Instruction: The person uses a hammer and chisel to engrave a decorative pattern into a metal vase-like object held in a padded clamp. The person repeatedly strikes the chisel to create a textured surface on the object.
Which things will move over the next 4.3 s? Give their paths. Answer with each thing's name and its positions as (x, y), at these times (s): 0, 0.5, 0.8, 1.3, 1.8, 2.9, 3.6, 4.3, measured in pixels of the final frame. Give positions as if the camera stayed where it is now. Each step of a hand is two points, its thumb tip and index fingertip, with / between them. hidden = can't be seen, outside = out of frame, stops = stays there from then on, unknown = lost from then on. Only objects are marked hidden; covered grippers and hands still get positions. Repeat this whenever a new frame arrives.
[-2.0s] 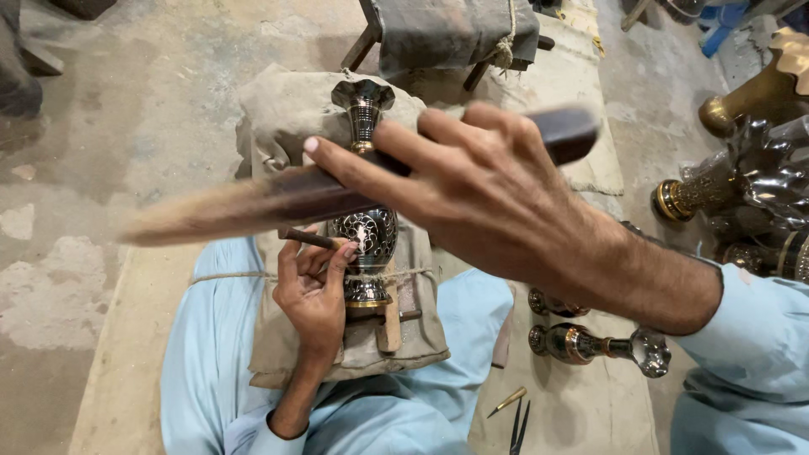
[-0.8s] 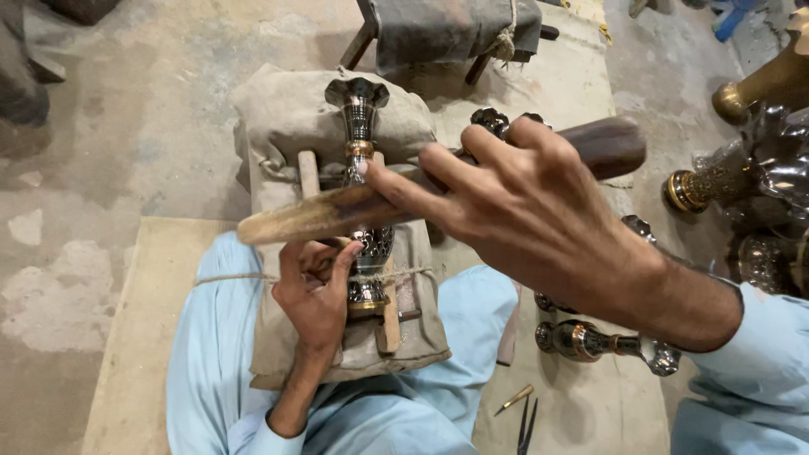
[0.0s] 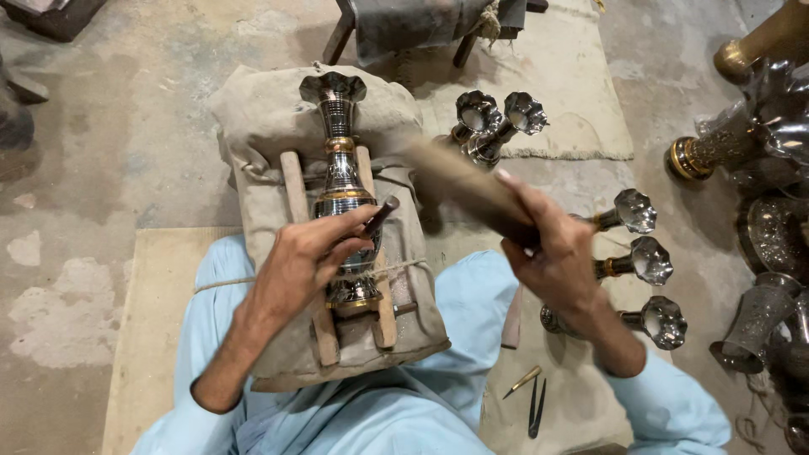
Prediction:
long wooden mallet stick: (487, 202) (459, 246) (495, 238) (533, 290) (533, 317) (508, 258) (475, 218) (435, 142)
dark metal chisel: (375, 220) (395, 226) (403, 233) (408, 252) (411, 261) (404, 233) (366, 209) (344, 209)
left hand: (367, 247)/(372, 204) (377, 249)/(404, 208) (382, 252)/(415, 219) (377, 240)/(422, 228) (380, 251)/(431, 244) (377, 248)/(414, 217) (363, 235)/(365, 188) (357, 234)/(334, 196)
right hand: (506, 229)/(510, 175) (471, 288)/(478, 233) (476, 282)/(495, 248) (476, 292)/(493, 283) (477, 300)/(497, 292) (467, 283)/(486, 257) (481, 261)/(495, 214) (500, 197)/(477, 128)

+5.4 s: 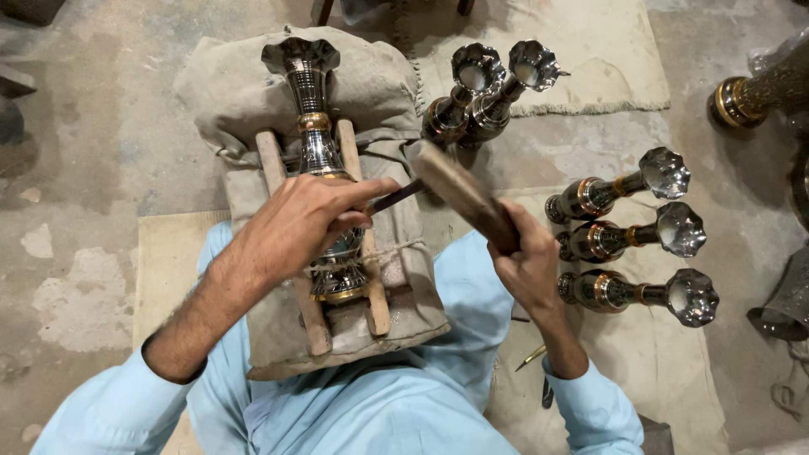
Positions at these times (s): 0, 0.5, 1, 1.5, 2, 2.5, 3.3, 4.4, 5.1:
long wooden mallet stick: (473, 205) (473, 226) (495, 226) (472, 196) (461, 165) (455, 166) (411, 123) (427, 144) (408, 119)
dark metal chisel: (389, 200) (389, 206) (400, 208) (390, 199) (381, 188) (365, 188) (310, 195) (357, 177) (335, 171)
left hand: (370, 224)/(396, 179) (362, 224)/(403, 186) (370, 212)/(408, 186) (356, 218)/(398, 180) (361, 219)/(376, 171) (351, 216)/(363, 174) (335, 214)/(297, 180) (350, 212)/(348, 164) (343, 201)/(326, 155)
right hand: (493, 238)/(496, 204) (471, 264)/(480, 232) (467, 250)/(477, 235) (489, 230)/(492, 198) (498, 194)/(497, 165) (509, 203)/(493, 163) (467, 112)/(435, 68) (499, 171)/(468, 118) (473, 137)/(448, 87)

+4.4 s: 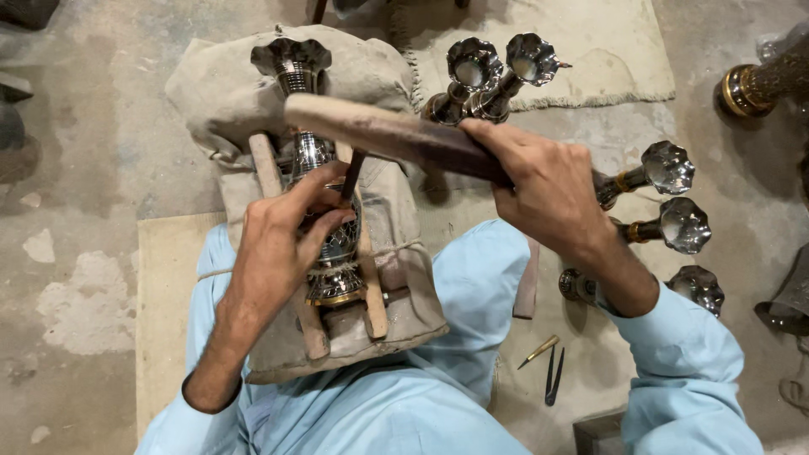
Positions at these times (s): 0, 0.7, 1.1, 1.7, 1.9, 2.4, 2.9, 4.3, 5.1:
long wooden mallet stick: (423, 143) (403, 118) (413, 128) (508, 194) (490, 229) (443, 237) (467, 243) (439, 147) (433, 150)
dark metal chisel: (351, 178) (329, 173) (357, 173) (392, 197) (397, 213) (394, 200) (401, 224) (364, 174) (346, 181)
left hand: (346, 214)/(342, 166) (339, 203)/(319, 157) (351, 205)/(352, 155) (365, 219)/(400, 176) (365, 221)/(401, 192) (359, 213)/(404, 178) (362, 221)/(409, 205) (350, 211)/(353, 163) (342, 212)/(345, 166)
right hand: (498, 169)/(465, 116) (471, 135)/(443, 84) (486, 163)/(463, 116) (473, 235)/(490, 212) (465, 255)/(483, 240) (457, 275)/(459, 240) (452, 263)/(468, 243) (495, 181)/(479, 136) (489, 193)/(475, 150)

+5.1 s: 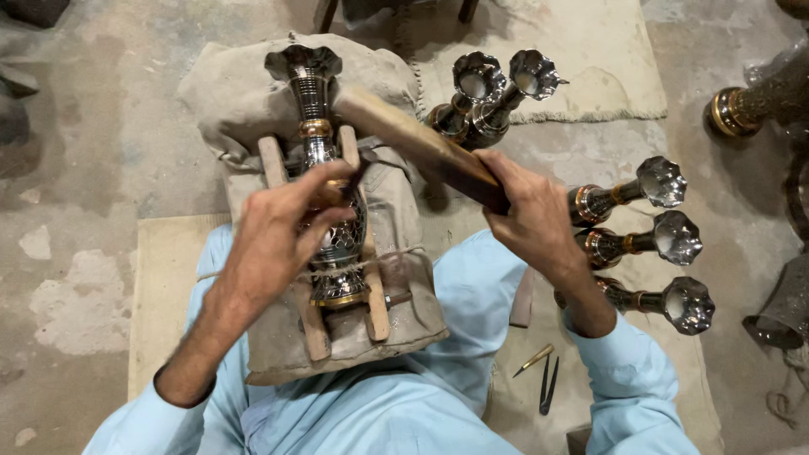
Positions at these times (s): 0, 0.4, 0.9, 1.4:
long wooden mallet stick: (436, 155) (423, 221) (508, 189) (509, 175)
dark metal chisel: (354, 182) (381, 169) (398, 191) (394, 185)
left hand: (348, 212)/(354, 167) (363, 198)/(381, 153) (368, 213)/(397, 176) (366, 211)/(390, 173)
right hand: (490, 199)/(477, 157) (457, 266)/(452, 218) (472, 247)/(487, 203) (483, 228)/(496, 191)

